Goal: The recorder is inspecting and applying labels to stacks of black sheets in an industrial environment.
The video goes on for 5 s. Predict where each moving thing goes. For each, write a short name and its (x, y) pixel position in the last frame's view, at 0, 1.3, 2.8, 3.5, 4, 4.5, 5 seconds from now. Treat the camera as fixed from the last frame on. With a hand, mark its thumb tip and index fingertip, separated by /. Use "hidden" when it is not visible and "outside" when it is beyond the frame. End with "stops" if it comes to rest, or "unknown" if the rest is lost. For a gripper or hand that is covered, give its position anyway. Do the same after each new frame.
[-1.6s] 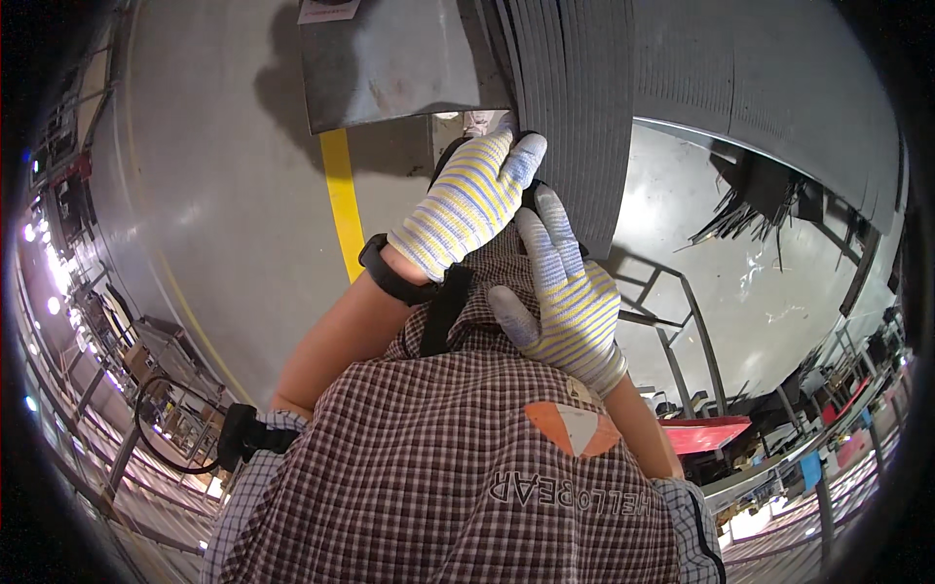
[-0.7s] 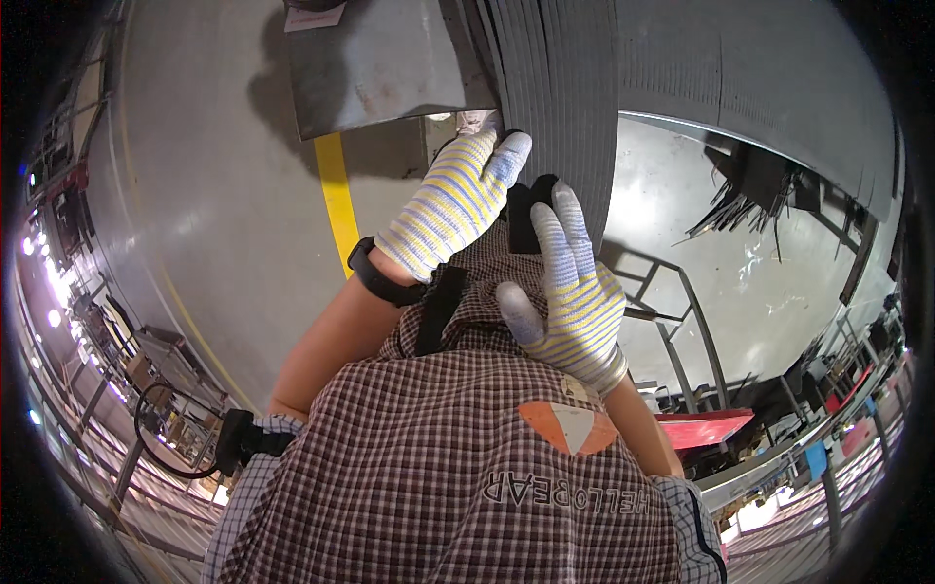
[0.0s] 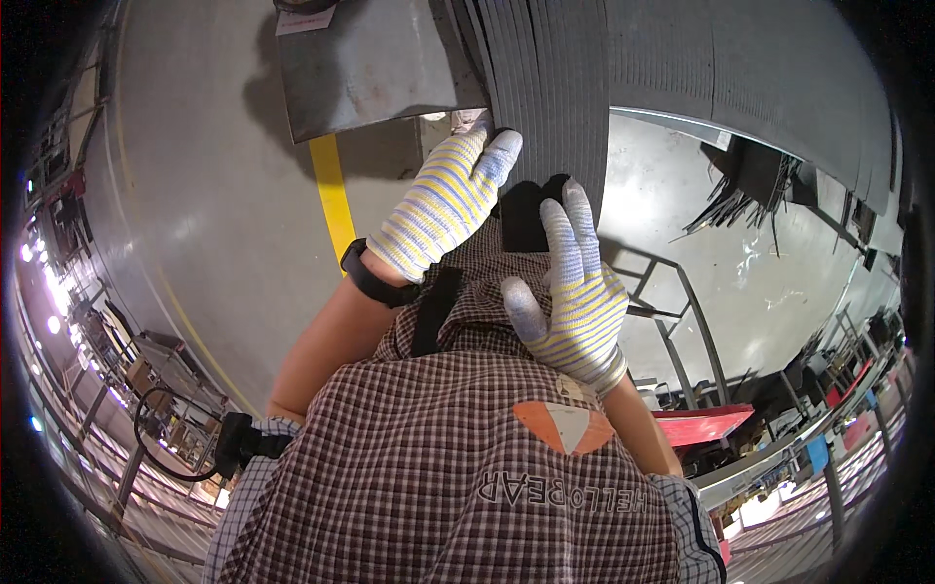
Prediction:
bundle of black strips: (548, 102) (510, 78) outside (537, 2) outside outside hidden
left hand: (473, 176)/(510, 134) (492, 178)/(472, 134) (539, 162)/(489, 109) (538, 138)/(487, 84) outside (468, 98)/(428, 27) outside
right hand: (502, 283)/(557, 206) (573, 176)/(573, 147) (556, 257)/(555, 217) (546, 192)/(536, 170) (541, 127)/(535, 116) (542, 132)/(524, 128) outside

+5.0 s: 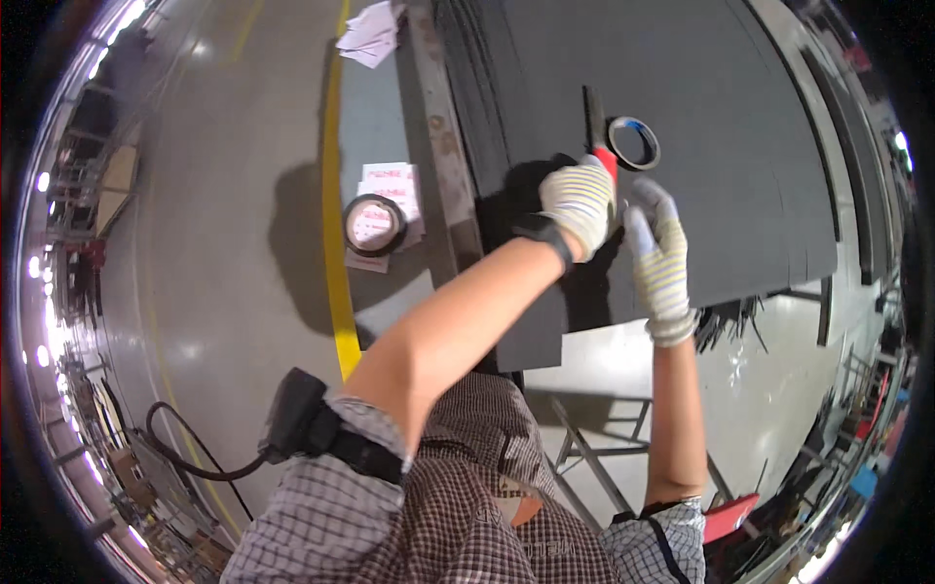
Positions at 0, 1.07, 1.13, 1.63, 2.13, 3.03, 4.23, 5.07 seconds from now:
red-handled knife: (600, 153) (409, 170) stops
tape roll with blue core: (633, 143) (455, 130) (454, 122) (404, 74) (442, 85) hidden hidden hidden
left hand: (619, 202)/(592, 181) (309, 155)/(318, 139) (302, 139)/(314, 127) (214, 152)/(221, 159) outside outside outside outside
right hand: (638, 218)/(643, 193) (453, 153)/(473, 153) (444, 146)/(470, 140) (409, 80)/(449, 88) (445, 102)/(450, 118) outside (587, 99)/(589, 117) outside

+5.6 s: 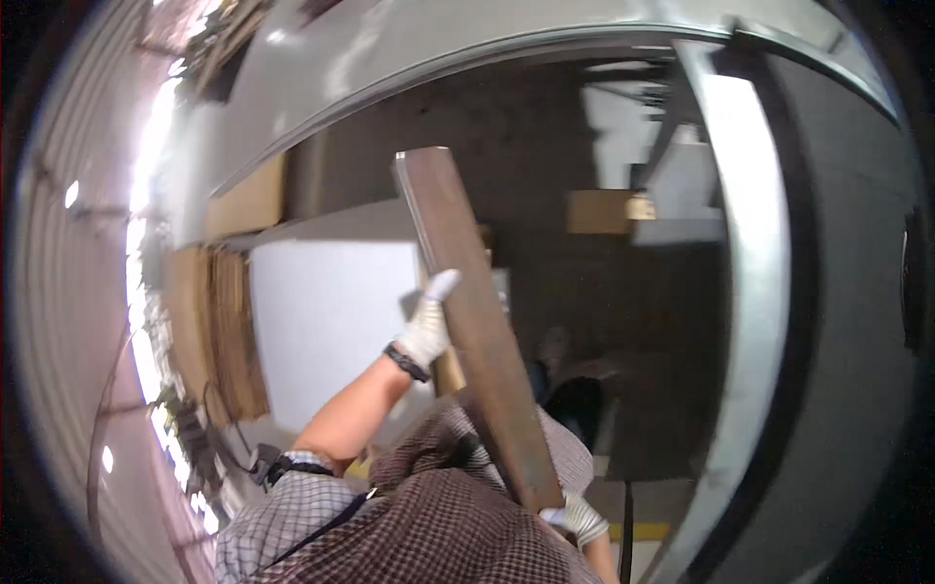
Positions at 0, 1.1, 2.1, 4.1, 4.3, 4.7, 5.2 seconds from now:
long rusty square tube: (479, 328) (730, 318) (557, 456) (661, 507) (690, 501) (687, 505) (680, 440)
gray steel square bar: (818, 61) (818, 61) (866, 112) hidden hidden hidden hidden
left hand: (451, 269)/(488, 280) (756, 123)/(718, 74) (814, 87)/(776, 55) (697, 57)/(689, 62) (693, 44)/(681, 53) (711, 36)/(698, 56) (734, 69)/(700, 73)
right hand: (540, 509)/(543, 482) (698, 513)/(709, 506) outside outside outside outside outside

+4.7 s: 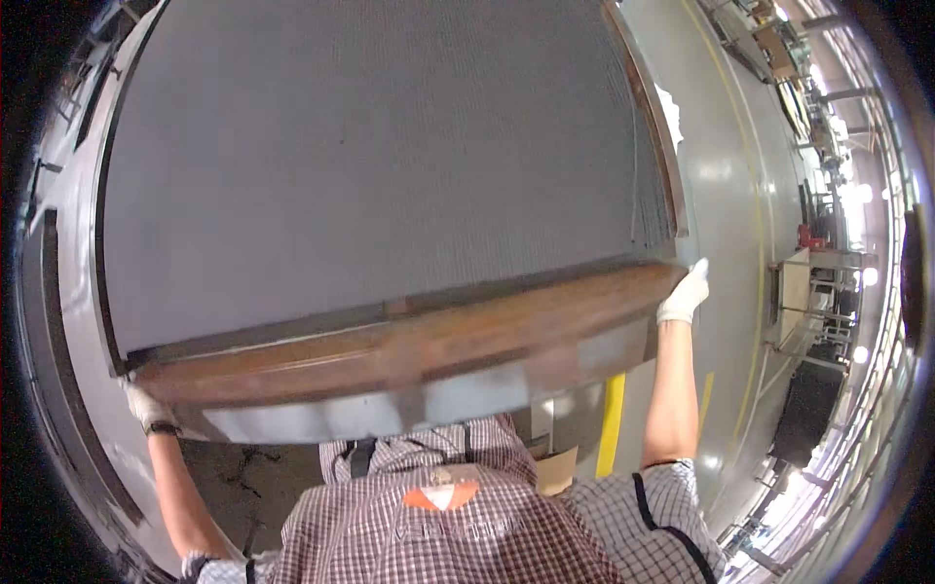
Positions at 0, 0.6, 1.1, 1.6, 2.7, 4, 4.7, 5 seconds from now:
worn steel square bar: (652, 109) (652, 109) (652, 109) (652, 109) (605, 1) (673, 153) stops
long rusty square tube: (416, 343) (376, 342) (301, 277) (324, 296) (627, 341) (412, 375) (410, 391) (418, 366)
gray steel square bar: (102, 190) (102, 190) (102, 190) (102, 190) (134, 45) (93, 174) stops
left hand: (116, 367)/(131, 355) (125, 361)/(139, 362) (90, 300)/(110, 302) (110, 281)/(119, 288) (104, 202)/(94, 228) (122, 374)/(133, 361) (115, 356)/(134, 337) (113, 352)/(127, 341)
right hand: (707, 253)/(688, 245) (711, 233)/(700, 231) (666, 182)/(655, 194) (680, 202)/(677, 208) (657, 135)/(670, 152) (702, 300)/(683, 298) (720, 287)/(701, 272) (714, 281)/(698, 274)

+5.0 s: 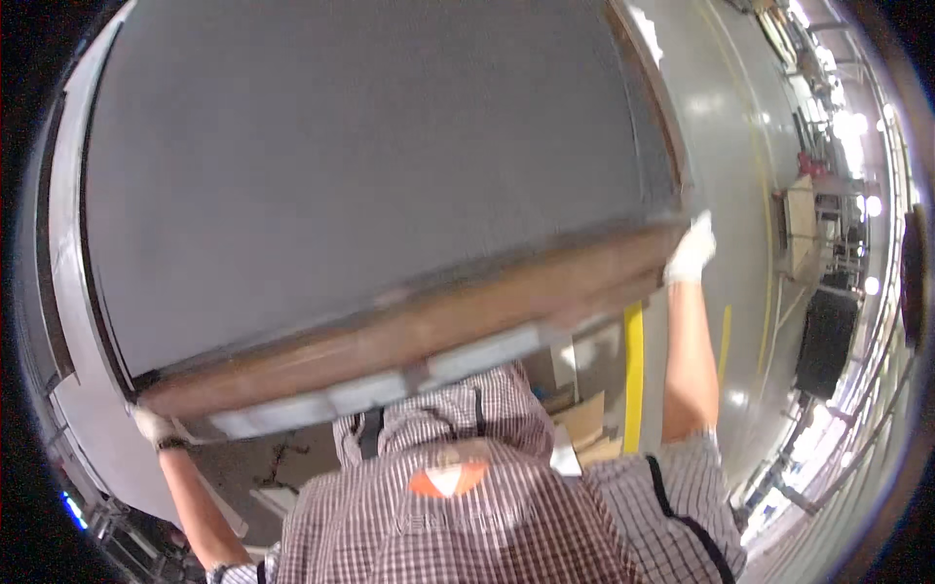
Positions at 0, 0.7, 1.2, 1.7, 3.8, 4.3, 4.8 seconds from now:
long rusty square tube: (416, 324) (398, 267) (309, 250) (254, 342) (52, 207) stops
gray steel square bar: (80, 190) (80, 190) (80, 190) (80, 190) (61, 157) (73, 109) (84, 140)
left hand: (126, 382)/(139, 368) (109, 388)/(120, 370) (104, 357)/(125, 363) (124, 392)/(138, 402) (76, 286)/(82, 306) (89, 172)/(83, 213) (105, 247)/(96, 273)
right hand: (715, 200)/(697, 195) (702, 174)/(683, 169) (698, 147)/(686, 148) (692, 160)/(681, 169) unknown

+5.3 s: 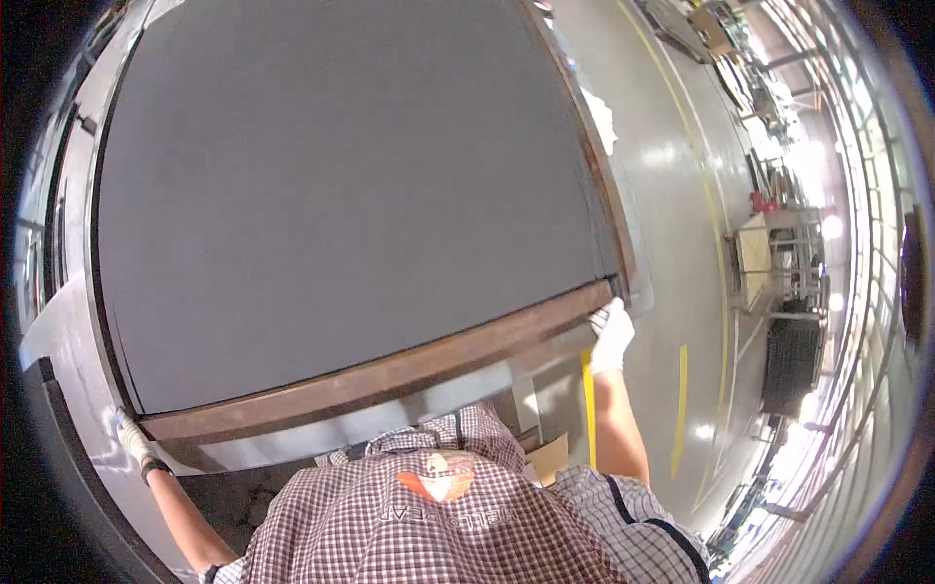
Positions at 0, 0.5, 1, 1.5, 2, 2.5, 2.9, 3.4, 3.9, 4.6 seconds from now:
long rusty square tube: (387, 378) (449, 417) (451, 372) (425, 383) (482, 424) (620, 448) (564, 354) hidden hidden hidden
left hand: (118, 405)/(123, 407) (133, 416)/(144, 411) (136, 409)/(144, 402) (137, 418)/(152, 408) (154, 446)/(158, 446) (325, 450)/(339, 419) (484, 343)/(491, 329) (532, 332)/(531, 333) (598, 238)/(591, 243) (533, 4)/(510, 17)
right hand: (615, 301)/(608, 306) (651, 311)/(632, 312) (648, 258)/(636, 262) (649, 261)/(632, 260) (650, 298)/(634, 309) (698, 354)/(686, 360) (625, 349)/(614, 349) (697, 359)/(693, 364) (662, 125)/(656, 129) (605, 42)/(600, 43)

